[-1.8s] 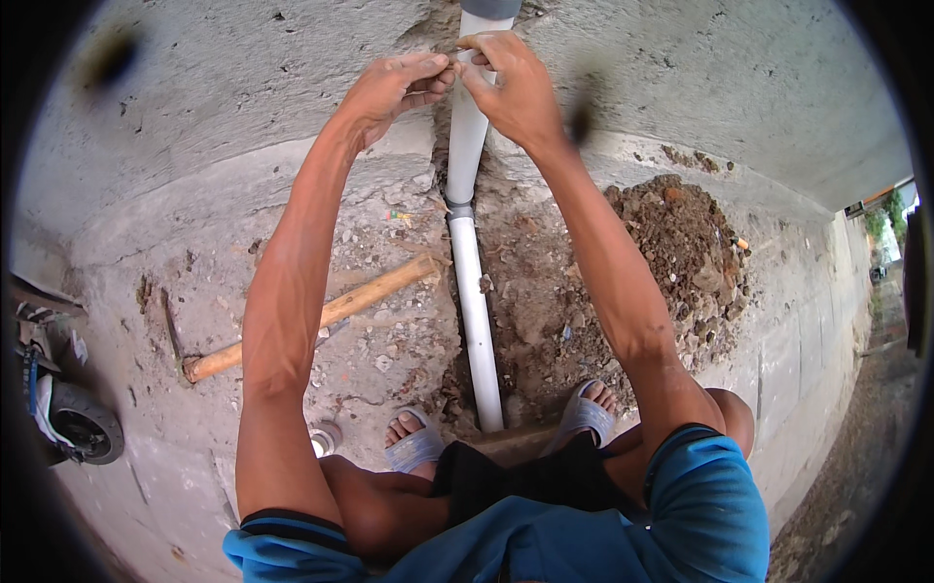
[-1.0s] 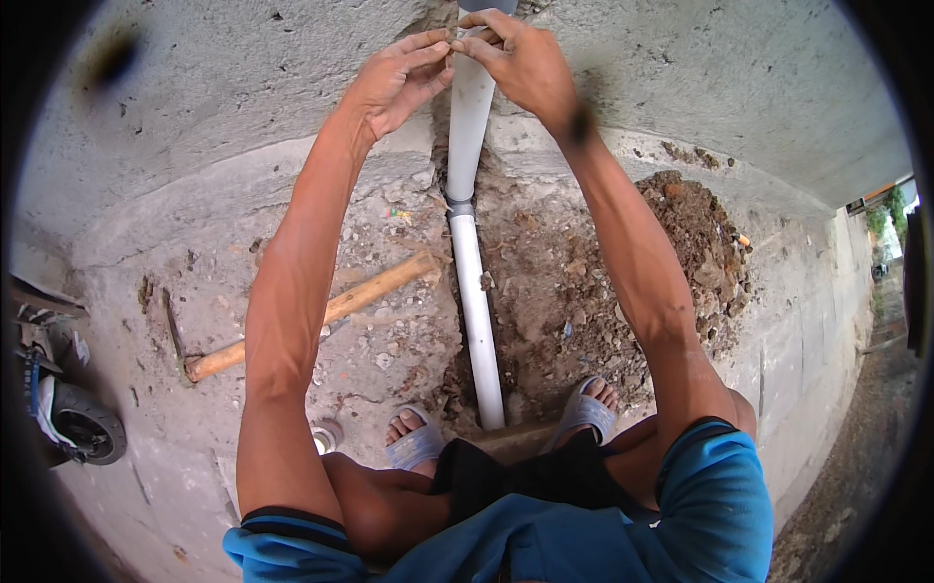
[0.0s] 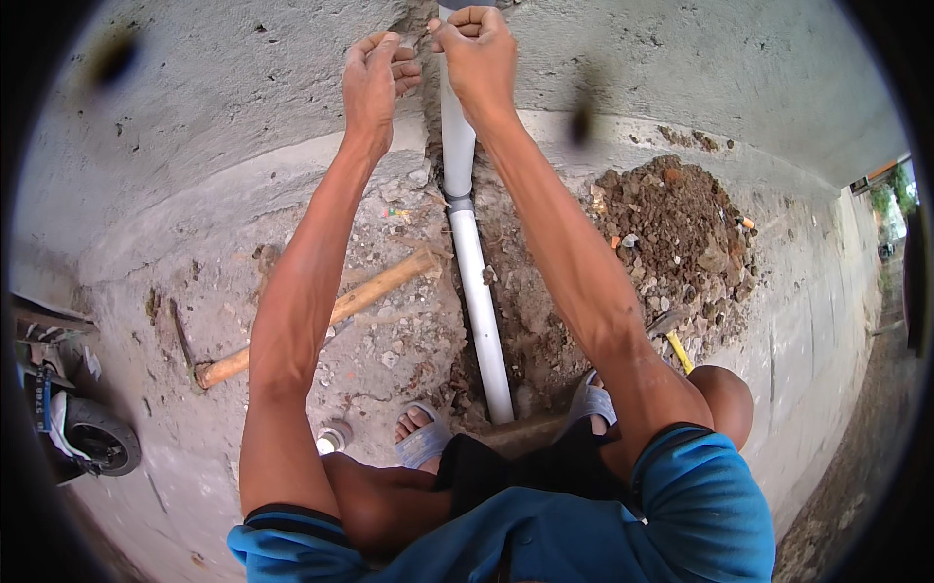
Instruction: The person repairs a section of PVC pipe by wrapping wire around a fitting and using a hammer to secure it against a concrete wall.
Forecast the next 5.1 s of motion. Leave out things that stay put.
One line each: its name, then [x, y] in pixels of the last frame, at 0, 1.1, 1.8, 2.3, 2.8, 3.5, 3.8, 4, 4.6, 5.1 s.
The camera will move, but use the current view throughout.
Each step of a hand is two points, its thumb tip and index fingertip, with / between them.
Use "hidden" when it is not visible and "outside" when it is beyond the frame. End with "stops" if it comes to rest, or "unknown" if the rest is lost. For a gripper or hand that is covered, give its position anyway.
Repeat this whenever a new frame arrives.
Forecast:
claw hammer with yellow handle: [676, 341] [676, 341] [676, 341] [672, 347] [715, 336] [479, 128] [488, 134] [509, 135] [456, 86] [456, 94]
thin metal wire: [419, 36] [409, 26] [454, 21] [435, 6] [450, 12] [471, 23] [464, 19] [463, 17] [465, 24] [469, 27]
left hand: [409, 39]/[407, 40] [393, 22]/[406, 30] [409, 16]/[418, 16] [385, 10]/[395, 2] [402, 6]/[412, 4] [412, 13]/[422, 12] [409, 9]/[421, 6] [407, 7]/[419, 6] [414, 16]/[422, 16] [420, 19]/[425, 20]
right hand: [437, 26]/[452, 25] [426, 32]/[428, 26] [606, 118]/[611, 104] [695, 335]/[706, 324] [690, 352]/[702, 351] [498, 112]/[490, 146] [492, 110]/[481, 143] [499, 132]/[499, 155] [459, 123]/[459, 119] [463, 138]/[462, 124]

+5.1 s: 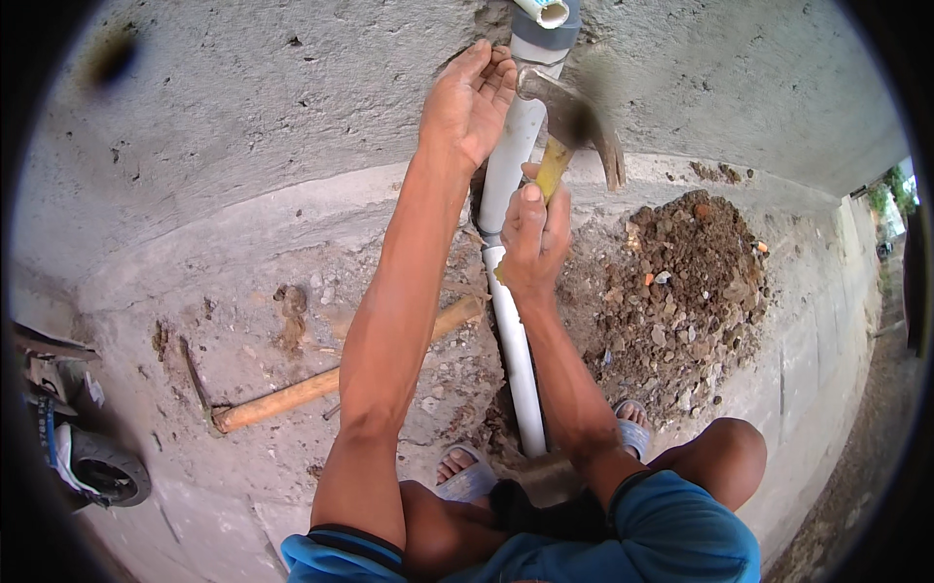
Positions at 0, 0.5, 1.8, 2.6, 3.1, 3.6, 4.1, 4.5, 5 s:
claw hammer with yellow handle: [555, 157] [576, 157] [589, 139] [579, 144] [598, 154] [552, 127] [582, 162] [622, 189] [599, 207]
thin metal wire: [537, 63] [518, 56] [519, 53] [515, 54] [522, 53] [517, 53] [512, 52] [541, 54] [541, 54]
left hand: [483, 48]/[486, 48] [476, 40]/[482, 43] [455, 40]/[462, 47] [455, 41]/[462, 46] [452, 42]/[463, 46] [451, 41]/[463, 46] [450, 42]/[463, 50] [471, 98]/[452, 90] outside
right hand: [533, 192]/[525, 172] [538, 174]/[530, 159] [531, 149]/[523, 155] [531, 150]/[525, 158] [532, 149]/[531, 159] [508, 136]/[516, 144] [541, 172]/[539, 174] [600, 215]/[584, 196] [577, 233]/[564, 220]

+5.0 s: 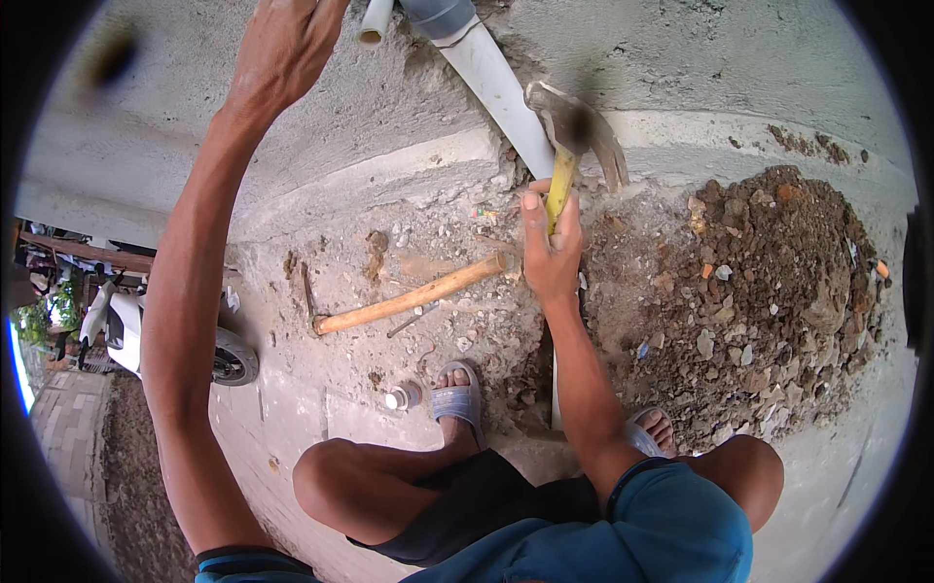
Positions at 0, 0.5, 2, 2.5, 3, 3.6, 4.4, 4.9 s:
claw hammer with yellow handle: [563, 172] [605, 185] [599, 72] [610, 68] [598, 115] [483, 106] [527, 127] [479, 97]
left hand: outside [394, 39]/outside [422, 33]/[444, 29] [424, 33]/[445, 30] [428, 32]/[452, 29] [322, 114]/[338, 96] [374, 75]/[330, 55] [367, 79]/[326, 61]
right hand: [530, 199]/[539, 186] [577, 219]/[589, 202] [545, 95]/[568, 91] [546, 93]/[569, 93] [561, 146]/[578, 150] [454, 134]/[470, 141] [460, 129]/[474, 133] [454, 124]/[472, 129]

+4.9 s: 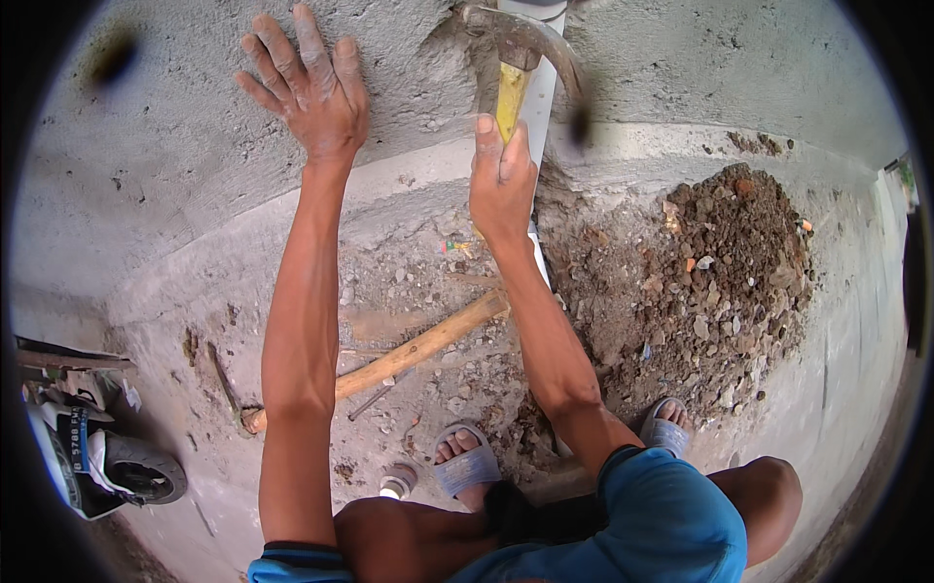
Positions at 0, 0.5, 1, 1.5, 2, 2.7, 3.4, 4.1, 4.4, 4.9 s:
claw hammer with yellow handle: [512, 90] [521, 191] [535, 179] [546, 115] [536, 134] [578, 48] [567, 41] [486, 147] [541, 139] [476, 103]
right hand: [483, 122]/[485, 133] [510, 217]/[496, 231] [532, 211]/[517, 221] [541, 150]/[533, 166] [532, 160]/[534, 177] [524, 45]/[544, 34] [510, 34]/[532, 35] [492, 165]/[479, 170] [489, 140]/[483, 146] [453, 132]/[462, 123]

